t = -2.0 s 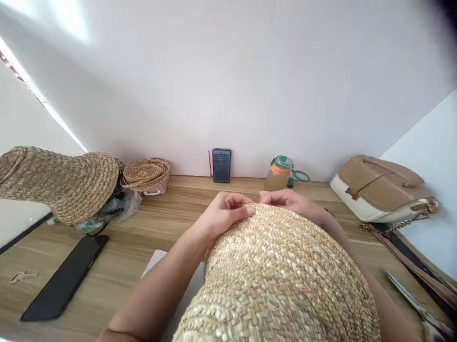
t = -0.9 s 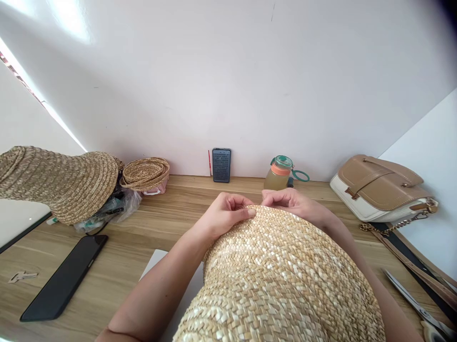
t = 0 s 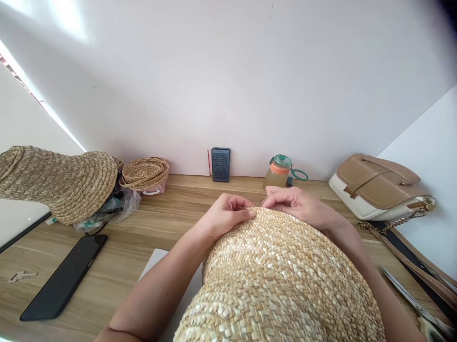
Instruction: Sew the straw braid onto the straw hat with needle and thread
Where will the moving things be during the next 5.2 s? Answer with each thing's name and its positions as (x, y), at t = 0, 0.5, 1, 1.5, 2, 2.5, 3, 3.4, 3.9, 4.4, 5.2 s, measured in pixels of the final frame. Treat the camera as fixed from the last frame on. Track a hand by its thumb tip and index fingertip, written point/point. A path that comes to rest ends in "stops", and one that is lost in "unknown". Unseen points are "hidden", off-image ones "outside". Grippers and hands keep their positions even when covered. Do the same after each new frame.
pale woven straw hat: (280, 282) (280, 282) (279, 277) (277, 272) (276, 270) (270, 272) (261, 276) (256, 276) (254, 275) stops
left hand: (263, 215)/(259, 216) (263, 214)/(259, 217) (262, 219)/(259, 216) (261, 215)/(257, 214) (259, 217)/(257, 219) (259, 216)/(255, 219) (254, 217)/(253, 219) (251, 216)/(251, 218) (247, 214)/(246, 217) (248, 212)/(244, 215) (252, 212)/(250, 216)
right hand: (264, 208)/(260, 216) (262, 212)/(260, 219) (262, 210)/(265, 218) (260, 205)/(259, 207) (255, 210)/(268, 214) (261, 212)/(253, 206) (253, 214)/(251, 218) (257, 215)/(253, 217) (251, 208)/(248, 217) (248, 206)/(247, 215) (258, 189)/(260, 194)

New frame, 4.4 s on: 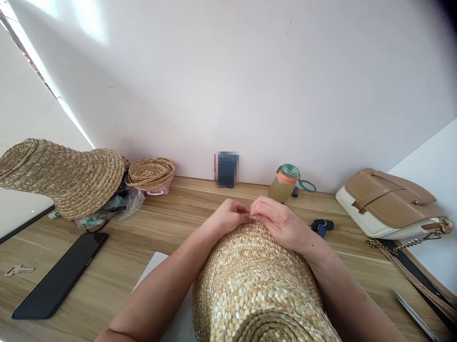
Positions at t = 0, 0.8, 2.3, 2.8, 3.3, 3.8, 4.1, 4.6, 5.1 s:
pale woven straw hat: (260, 289) (259, 287) (261, 287) (262, 287) (260, 288) (261, 287) (261, 287) (263, 287) (270, 290)
sewing needle with thread: hidden (269, 195) (348, 183) (370, 179) hidden hidden hidden hidden hidden
right hand: (257, 215)/(255, 224) (270, 198)/(271, 203) (340, 187)/(350, 190) (361, 180)/(372, 185) unknown

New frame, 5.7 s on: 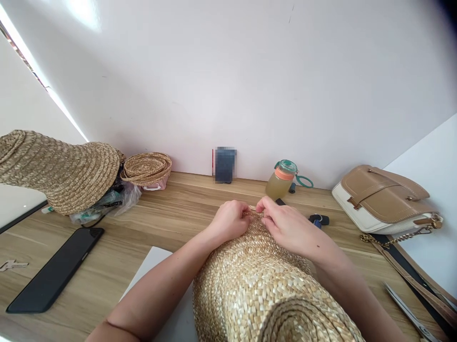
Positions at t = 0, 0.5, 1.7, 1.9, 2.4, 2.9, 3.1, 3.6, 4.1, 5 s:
pale woven straw hat: (268, 283) (264, 281) (260, 275) (262, 276) (262, 277) (261, 277) (261, 278) (260, 279) (258, 278) (252, 279)
sewing needle with thread: hidden hidden hidden hidden hidden (301, 174) (296, 179) hidden hidden (256, 204)
right hand: (265, 217)/(258, 215) (267, 215)/(272, 219) (253, 199)/(257, 208) (254, 202)/(257, 210) (281, 179)/(285, 185) (298, 173)/(303, 183) (284, 179)/(287, 176) (255, 220)/(261, 226) stops

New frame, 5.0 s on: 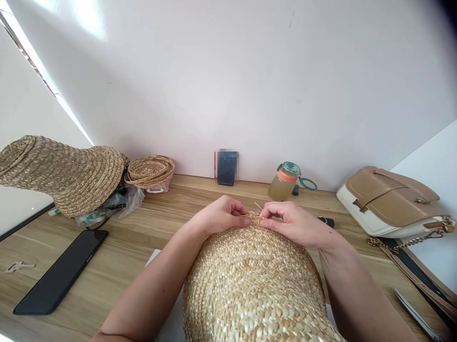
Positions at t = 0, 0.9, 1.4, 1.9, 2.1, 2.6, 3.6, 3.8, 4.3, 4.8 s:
pale woven straw hat: (256, 283) (259, 282) (264, 281) (265, 282) (265, 282) (266, 283) (267, 283) (268, 283) (270, 284) (273, 286)
left hand: (254, 224)/(251, 224) (257, 221)/(253, 222) (259, 221)/(255, 223) (260, 221)/(256, 224) (261, 220)/(254, 225) (260, 221)/(258, 227) (259, 222)/(256, 229) (259, 222)/(255, 228) (261, 224)/(260, 229) (262, 226)/(260, 232)
right hand: (259, 221)/(263, 227) (258, 217)/(262, 225) (264, 212)/(257, 207) (266, 219)/(262, 225) (265, 217)/(261, 223) (265, 215)/(258, 222) (266, 216)/(260, 223) (267, 215)/(260, 221) (267, 217)/(260, 223) (266, 219)/(262, 228)

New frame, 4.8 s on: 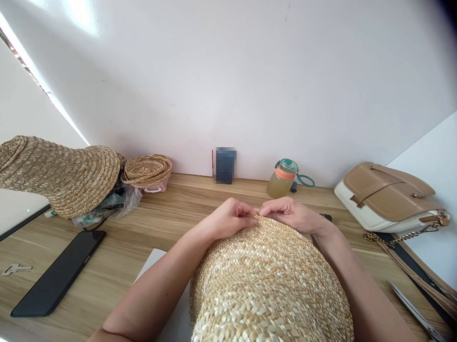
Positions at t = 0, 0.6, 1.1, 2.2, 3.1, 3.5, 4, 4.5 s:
pale woven straw hat: (271, 283) (271, 284) (271, 284) (265, 275) (260, 281) (259, 283) (258, 284) (256, 280)
left hand: (260, 223)/(258, 229) (261, 224)/(258, 231) (261, 226)/(259, 231) (259, 224)/(255, 230) (259, 227)/(249, 231) (259, 228)/(250, 232) (258, 228)/(251, 233) (258, 226)/(254, 232)
right hand: (263, 217)/(259, 226) (266, 218)/(262, 226) (265, 219)/(261, 229) (261, 214)/(259, 218) (256, 223)/(256, 231) (253, 226)/(254, 235) (257, 223)/(258, 232) (306, 222)/(306, 228)

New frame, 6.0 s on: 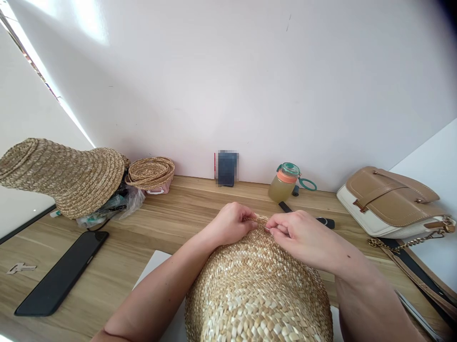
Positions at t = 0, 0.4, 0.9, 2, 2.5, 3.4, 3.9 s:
pale woven straw hat: (258, 287) (257, 287) (257, 283) (258, 284) (261, 285) (269, 274) (270, 275)
left hand: (258, 224)/(255, 231) (257, 224)/(254, 231) (254, 226)/(255, 232) (255, 228)/(260, 231) (260, 226)/(258, 232) (254, 218)/(254, 222) (253, 218)/(252, 222)
right hand: (273, 229)/(272, 243) (273, 229)/(272, 243) (274, 230)/(280, 245) (272, 227)/(265, 229) (268, 225)/(264, 226) (253, 207)/(261, 221) (255, 203)/(257, 219)

